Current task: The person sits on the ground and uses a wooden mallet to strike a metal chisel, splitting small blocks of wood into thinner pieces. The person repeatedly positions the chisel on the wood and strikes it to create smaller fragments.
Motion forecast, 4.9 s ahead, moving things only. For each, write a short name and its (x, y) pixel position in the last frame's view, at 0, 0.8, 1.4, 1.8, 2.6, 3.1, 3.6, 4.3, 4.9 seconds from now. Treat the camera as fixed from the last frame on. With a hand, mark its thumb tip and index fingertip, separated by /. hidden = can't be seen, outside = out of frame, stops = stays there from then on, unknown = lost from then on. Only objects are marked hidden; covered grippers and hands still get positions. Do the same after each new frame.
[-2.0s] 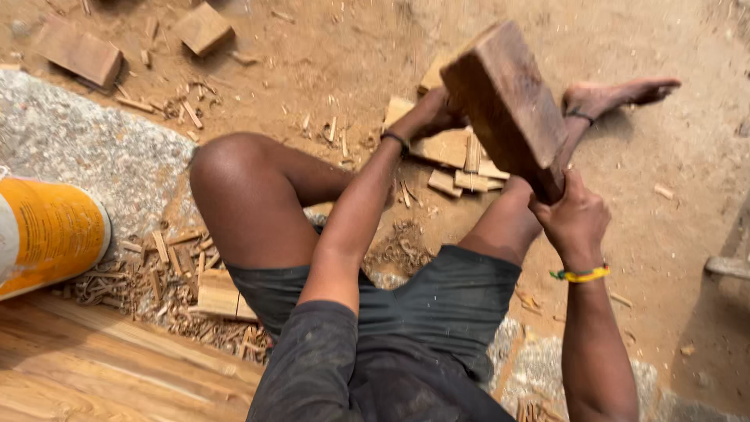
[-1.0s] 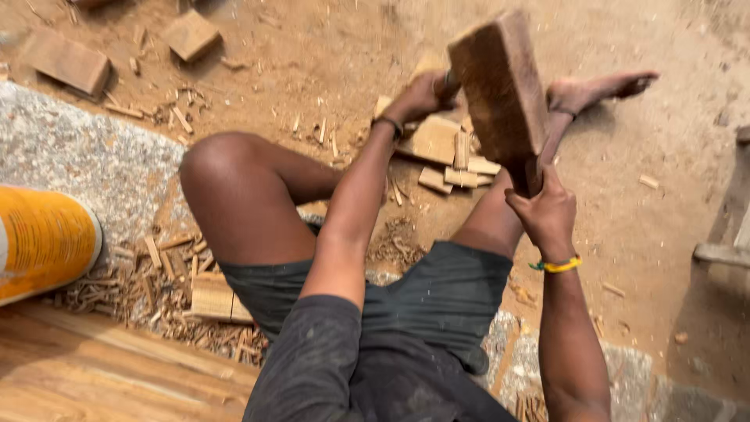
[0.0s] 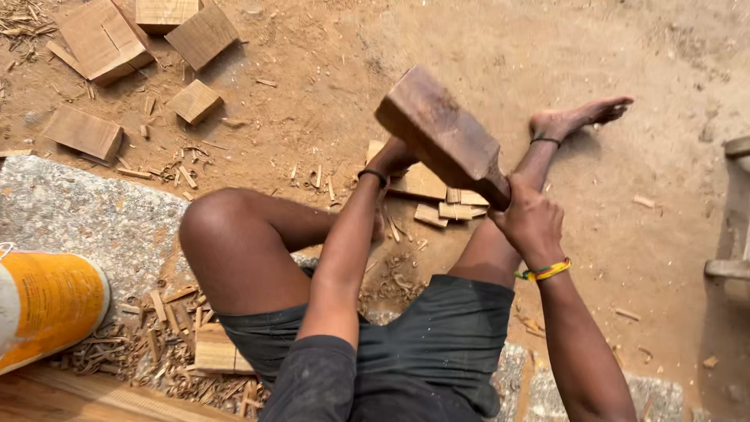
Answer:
wooden mallet: (445, 135) (448, 114) (445, 122) (456, 111) (576, 258) (537, 302) (555, 300) hidden hidden
wide chisel with wooden handle: hidden hidden hidden (411, 146) (409, 129) (369, 72) (327, 58) (261, 34) (266, 50)
flat wooden base board: (415, 179) (415, 179) (415, 179) (415, 179) (415, 179) (415, 179) (415, 179) (415, 179) (396, 141)
thin split wood piece: (452, 172) (452, 172) (452, 172) (452, 172) (452, 172) (452, 172) (452, 172) (452, 172) (439, 162)
thin split wood piece: (461, 140) (461, 140) (461, 140) (461, 140) (461, 140) (461, 140) (461, 140) (461, 140) (456, 124)
thin split wood piece: (483, 162) (483, 162) (483, 162) (483, 162) (483, 162) (483, 162) (483, 162) (483, 162) (473, 134)
thin split wood piece: hidden hidden hidden hidden (425, 156) (425, 156) (425, 156) (446, 142) hidden
thin split wood piece: (456, 211) (456, 211) (456, 211) (456, 211) (456, 211) (456, 211) (456, 211) (424, 170) (440, 193)
left hand: (425, 132)/(417, 114) (431, 142)/(425, 132) (419, 145)/(430, 131) (426, 157)/(424, 146) (432, 137)/(421, 130) (391, 80)/(380, 57) (342, 74)/(333, 55) (292, 49)/(269, 24) (294, 61)/(274, 36)
right hand: (490, 191)/(508, 167) (491, 186)/(509, 153) (503, 184)/(516, 157) (493, 194)/(514, 165) (537, 304)/(554, 308) (500, 330)/(519, 339) (571, 233)/(580, 233) (427, 169)/(429, 154) (426, 157)/(433, 138)

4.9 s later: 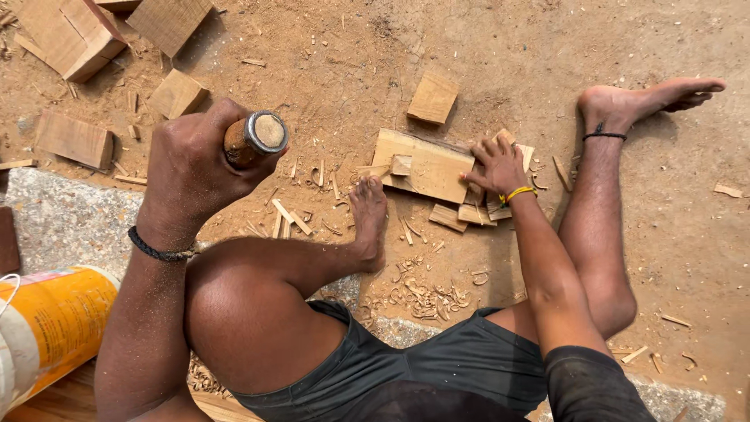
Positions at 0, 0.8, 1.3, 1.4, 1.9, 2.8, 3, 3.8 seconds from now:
wide chisel with wooden handle: (243, 143) (240, 172) (230, 151) (232, 155) (218, 174) (179, 176) (197, 173) (203, 183)
flat wooden base board: (424, 166) (416, 184) (416, 184) (416, 184) (416, 184) (416, 184) (413, 184) (435, 176)
small narrow wood block: (402, 165) (402, 165) (402, 165) (402, 165) (401, 182) (300, 30) stops
square wood block: (432, 98) (432, 98) (432, 98) (432, 98) (432, 98) (432, 98) (432, 98) (419, 119)
thin split wood piece: (476, 190) (482, 212) stops
thin split wood piece: (502, 141) (534, 196) stops
thin split wood piece: (523, 156) (550, 183) stops
thin split wood piece: (475, 215) (512, 244) hidden hidden hidden hidden hidden hidden
thin split wood piece: (448, 218) (469, 314) hidden hidden hidden hidden hidden hidden
left hand: (282, 147)/(251, 123) (276, 182)/(241, 157) (257, 165)/(221, 137) (256, 168)/(221, 142) (245, 172)/(208, 150) (238, 169)/(190, 149) (246, 171)/(201, 149) (248, 181)/(212, 162)
right hand: (460, 173)/(471, 146) (420, 276)/(408, 260) (489, 242)/(496, 236) (471, 231)/(481, 213) (385, 201)/(400, 170) (403, 228)/(416, 174) (432, 218)/(422, 188) (428, 159)/(441, 111)

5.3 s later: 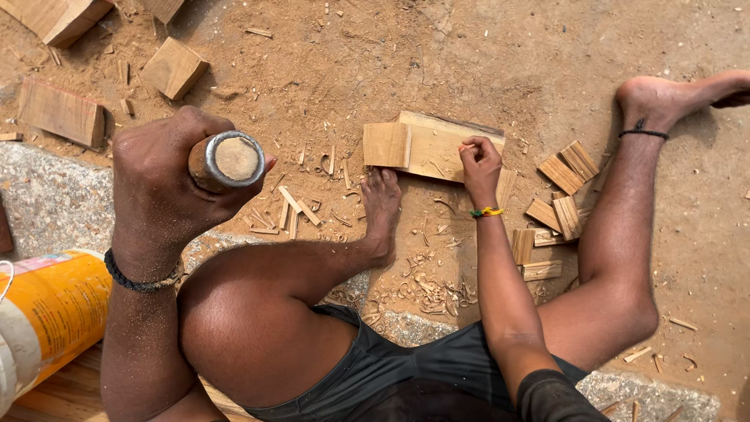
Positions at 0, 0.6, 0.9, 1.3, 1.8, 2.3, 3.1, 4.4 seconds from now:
wooden mallet: hidden hidden hidden hidden (593, 347) (588, 328) (576, 345) (581, 340)
wide chisel with wooden handle: (217, 164) (233, 171) (199, 182) (257, 172) (377, 207) (410, 217) (529, 152) (488, 146)
square wood block: (387, 145) (375, 148) (417, 163) (445, 181) (444, 204) (444, 204) (444, 204) hidden
left hand: (277, 161)/(227, 140) (276, 168)/(234, 146) (266, 178)/(215, 154) (308, 177)/(260, 159) (399, 206)/(381, 197) (425, 214)/(414, 212) (556, 187)/(557, 155) (510, 179)/(512, 145)
right hand: (464, 148)/(465, 145) (393, 147)/(407, 126) (449, 166)/(444, 138) (451, 182)/(469, 137) (613, 320)/(624, 315) (548, 345)/(574, 353) (552, 353)/(537, 355) (539, 357)/(537, 361)

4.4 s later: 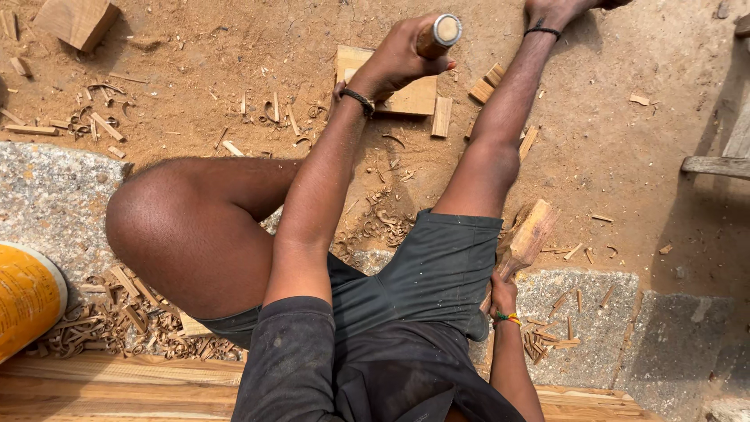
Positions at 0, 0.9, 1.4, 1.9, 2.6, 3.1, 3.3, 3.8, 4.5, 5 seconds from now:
wooden mallet: (525, 243) (696, 231) (677, 157) (656, 78) (724, 110) (457, 95) (519, 137) (528, 207) (534, 201) (576, 180)
wide chisel with wooden handle: (431, 42) (434, 35) (450, 50) (464, 51) (419, 54) (411, 77) (409, 84) (422, 42) (424, 60) (414, 41)
left hand: (454, 73)/(452, 39) (456, 67)/(453, 41) (467, 78)/(466, 54) (472, 79)/(467, 58) (446, 81)/(442, 56) (418, 110)/(415, 92) (428, 100)/(422, 78) (450, 62)/(438, 47) (445, 84)/(440, 56) (439, 70)/(433, 47)
right hand: (492, 265)/(491, 272) (604, 233)/(633, 227) outside (565, 158)/(591, 158) (595, 147)/(623, 146) (491, 185)/(512, 162) (497, 208)/(512, 197) (495, 261)/(498, 258) (497, 255)/(501, 248) (517, 233)/(528, 231)

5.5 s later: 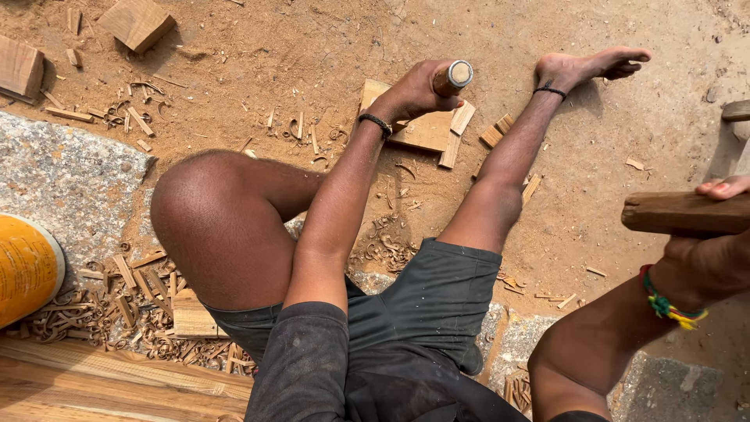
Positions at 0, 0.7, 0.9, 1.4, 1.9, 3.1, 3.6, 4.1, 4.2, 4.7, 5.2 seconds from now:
wooden mallet: (691, 213) (566, 95) (622, 79) (477, 147) (528, 209) (533, 189) (532, 186) (529, 190) (530, 186) (534, 182) (536, 186)
wide chisel with wooden handle: (446, 81) (447, 87) (443, 85) (442, 89) (441, 92) (342, 114) (345, 113) (436, 38) (436, 49) (437, 71) (431, 78)
square wood block: hidden hidden hidden hidden hidden (373, 106) (375, 107) (395, 120) stops
left hand: (464, 108)/(462, 85) (462, 113)/(463, 91) (461, 111)/(463, 85) (429, 147)/(424, 134) (469, 107)/(476, 89) (387, 114)/(378, 108) (386, 102)/(381, 97) (456, 57)/(451, 27) (461, 66)/(454, 33) (459, 79)/(451, 56) (455, 90)/(447, 73)
right hand: (709, 201)/(722, 200) (533, 186)/(562, 174) (555, 159)/(579, 156) (498, 222)/(521, 203) (493, 257)/(495, 258) (498, 235)/(499, 237) (496, 234)/(497, 236) (501, 235)/(497, 235) stops

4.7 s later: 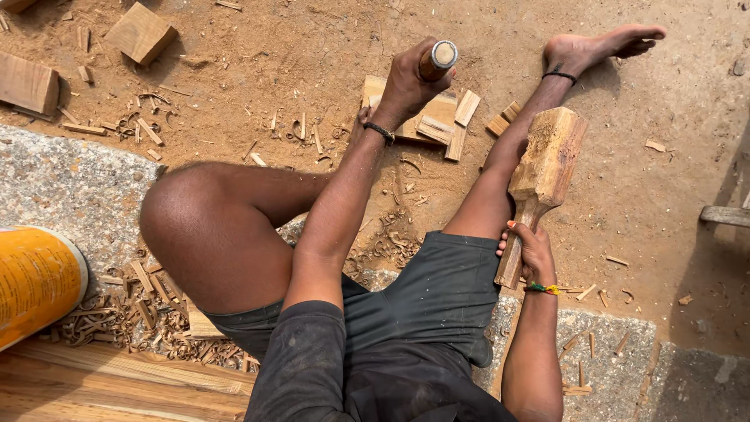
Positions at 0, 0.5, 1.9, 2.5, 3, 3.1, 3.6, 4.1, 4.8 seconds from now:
wooden mallet: (544, 172) (545, 176) hidden (510, 96) (498, 60) (456, 95) (527, 157) (544, 160) (546, 158)
wide chisel with wooden handle: (434, 64) (428, 72) (438, 68) (443, 78) (431, 68) (430, 71) (420, 87) (414, 58) (400, 55)
left hand: (456, 71)/(447, 48) (453, 82)/(444, 66) (464, 85)/(452, 60) (462, 89)/(451, 62) (432, 104)/(436, 80) (413, 109)/(433, 93) (441, 99)/(433, 83) (437, 71)/(428, 59) (430, 77)/(421, 62)

